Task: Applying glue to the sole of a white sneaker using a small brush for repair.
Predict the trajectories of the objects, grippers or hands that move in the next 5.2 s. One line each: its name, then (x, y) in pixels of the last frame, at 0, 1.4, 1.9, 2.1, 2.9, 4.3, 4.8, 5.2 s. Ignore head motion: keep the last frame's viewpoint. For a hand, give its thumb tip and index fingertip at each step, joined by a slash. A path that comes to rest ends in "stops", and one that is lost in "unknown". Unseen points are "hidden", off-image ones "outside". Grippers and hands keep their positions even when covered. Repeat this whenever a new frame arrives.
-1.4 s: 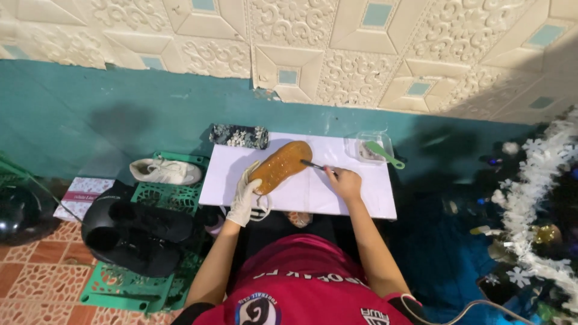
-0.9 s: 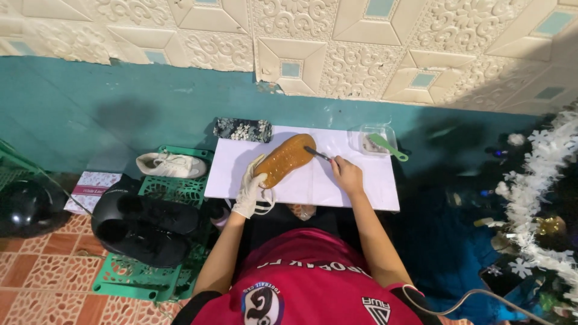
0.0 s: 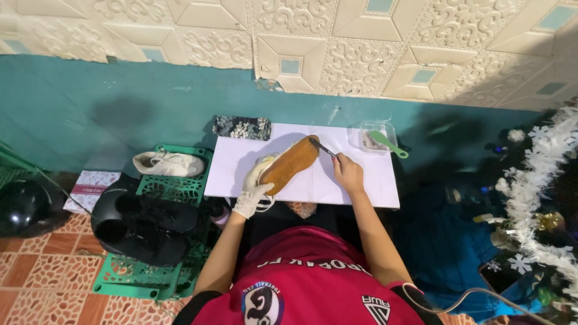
left hand: (277, 183)/(274, 157) (277, 184)/(273, 160) (276, 182)/(271, 157) (275, 181)/(270, 156) (267, 169)/(262, 152) (270, 173)/(265, 154) (276, 178)/(271, 155) (257, 167)/(252, 151)

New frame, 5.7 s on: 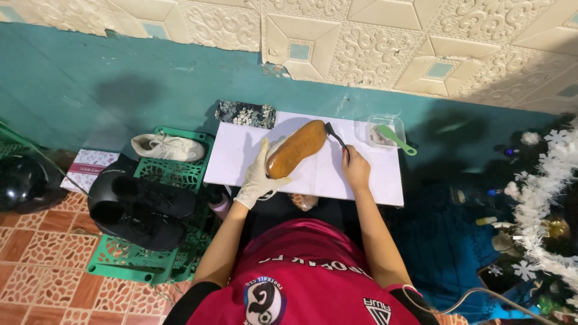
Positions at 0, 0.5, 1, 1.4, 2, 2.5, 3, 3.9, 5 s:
white sneaker with brown sole: (295, 149) (289, 145) (283, 142) (289, 145) stops
left hand: (291, 181)/(265, 136) (283, 166)/(266, 141) (277, 155)/(265, 147) (282, 166)/(264, 140) (282, 165)/(263, 140) (282, 165)/(262, 141) (285, 168)/(268, 144) stops

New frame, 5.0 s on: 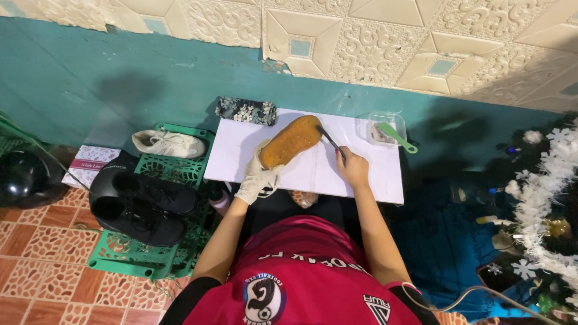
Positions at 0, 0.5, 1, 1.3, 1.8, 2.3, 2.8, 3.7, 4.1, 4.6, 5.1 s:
left hand: (287, 167)/(269, 140) (288, 167)/(268, 141) (287, 172)/(271, 139) (287, 172)/(273, 139) (288, 174)/(276, 141) (288, 174)/(275, 139) (288, 173)/(275, 138) (288, 175)/(277, 141) stops

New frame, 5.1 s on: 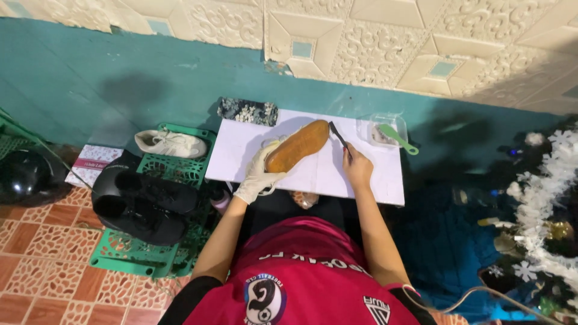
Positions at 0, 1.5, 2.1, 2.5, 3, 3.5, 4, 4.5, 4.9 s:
white sneaker with brown sole: (297, 147) (298, 146) (297, 148) (298, 148) (299, 146) (294, 143) (288, 138) (289, 138) (297, 140)
left hand: (288, 175)/(279, 143) (289, 176)/(278, 141) (287, 177)/(280, 144) (287, 178)/(281, 145) (286, 176)/(279, 143) (284, 161)/(274, 138) (271, 129)/(261, 134) (271, 134)/(262, 133) (287, 158)/(276, 137)

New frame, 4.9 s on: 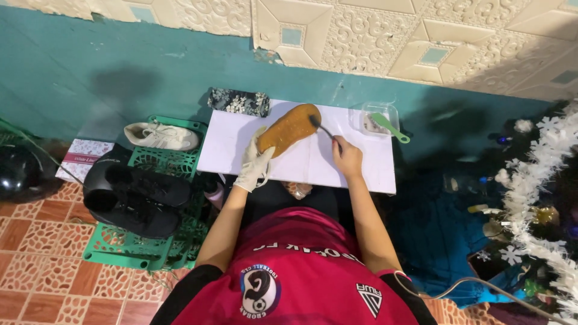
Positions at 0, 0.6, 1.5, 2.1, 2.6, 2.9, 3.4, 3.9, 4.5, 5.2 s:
left hand: (278, 148)/(266, 127) (288, 173)/(276, 134) (289, 168)/(274, 131) (285, 163)/(271, 127) stops

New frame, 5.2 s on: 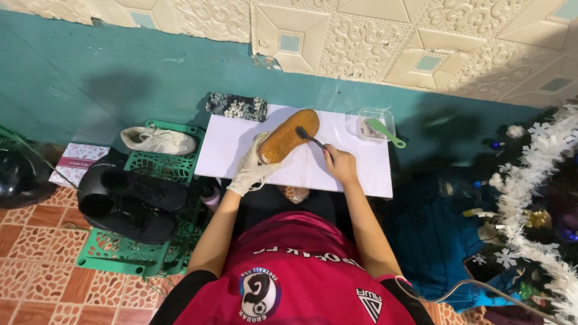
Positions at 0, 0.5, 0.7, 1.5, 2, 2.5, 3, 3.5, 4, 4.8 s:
left hand: (282, 165)/(269, 131) (283, 165)/(269, 130) (282, 165)/(268, 131) (284, 169)/(269, 133) (284, 172)/(272, 135) (284, 172)/(273, 135) (284, 171)/(271, 135) (284, 164)/(267, 130) (282, 158)/(267, 130) (272, 144)/(254, 136)

